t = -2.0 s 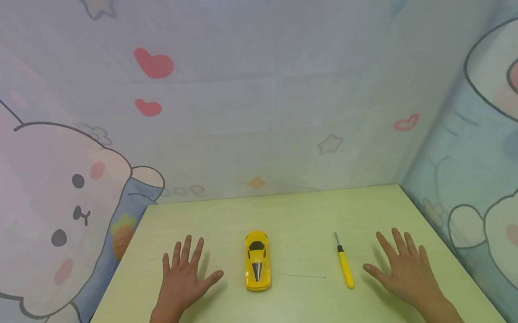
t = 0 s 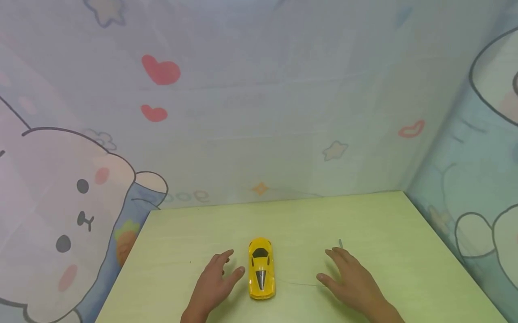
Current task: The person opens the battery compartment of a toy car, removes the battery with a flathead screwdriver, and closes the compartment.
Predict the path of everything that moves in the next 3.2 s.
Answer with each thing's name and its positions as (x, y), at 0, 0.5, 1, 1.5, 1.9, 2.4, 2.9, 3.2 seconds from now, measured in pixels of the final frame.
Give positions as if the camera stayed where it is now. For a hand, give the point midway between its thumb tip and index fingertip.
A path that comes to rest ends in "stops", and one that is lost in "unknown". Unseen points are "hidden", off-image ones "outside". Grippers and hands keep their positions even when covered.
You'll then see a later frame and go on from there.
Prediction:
left hand: (239, 252) (244, 253) (249, 253) (253, 253) (255, 256) (257, 261) stops
right hand: (316, 256) (306, 261) (298, 263) (289, 265) (279, 267) (269, 271) (264, 273) (263, 272)

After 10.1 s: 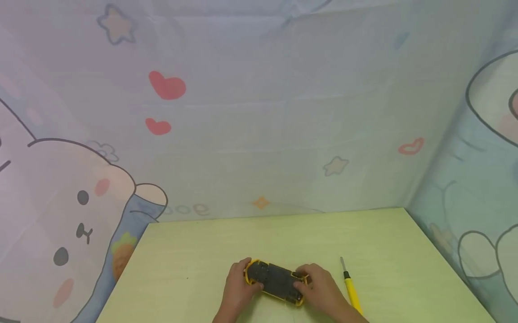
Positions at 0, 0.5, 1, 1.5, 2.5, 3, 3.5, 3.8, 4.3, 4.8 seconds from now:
left hand: (255, 265) (257, 263) (261, 259) (264, 265) (275, 275) (274, 274) (278, 278) stops
right hand: (290, 272) (290, 277) (288, 281) (288, 282) (285, 280) (283, 280) (284, 280) (284, 273) (282, 272) (283, 269)

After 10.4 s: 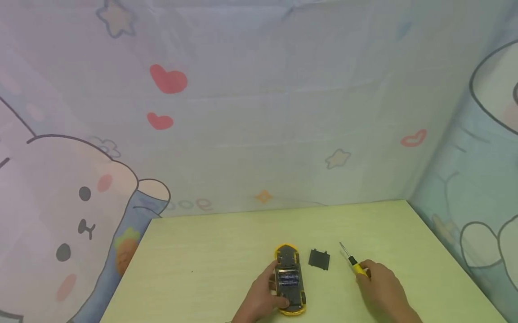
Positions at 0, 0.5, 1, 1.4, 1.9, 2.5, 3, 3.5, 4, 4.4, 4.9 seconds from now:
yellow-handled screwdriver: (359, 270) (356, 264) (335, 266) (324, 265) (322, 261) (322, 262) (314, 258) (318, 257) (322, 257) (326, 256) (333, 257)
right hand: (351, 264) (347, 260) (330, 267) (323, 266) (320, 263) (321, 263) (319, 258) (305, 254) (306, 259) (323, 257) (324, 263)

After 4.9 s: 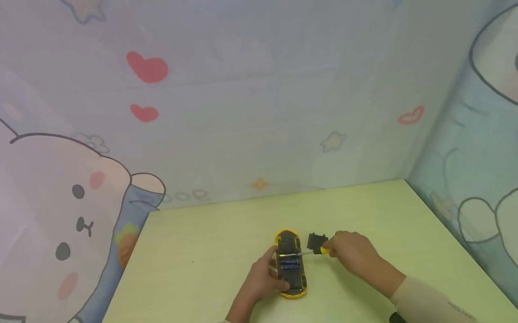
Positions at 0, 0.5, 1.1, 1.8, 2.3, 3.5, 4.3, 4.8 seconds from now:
yellow-handled screwdriver: (325, 250) hidden hidden (328, 255) (332, 253) hidden (329, 258) (331, 263)
right hand: (321, 248) (303, 243) (308, 245) (323, 251) (326, 249) (305, 251) (322, 253) (324, 257)

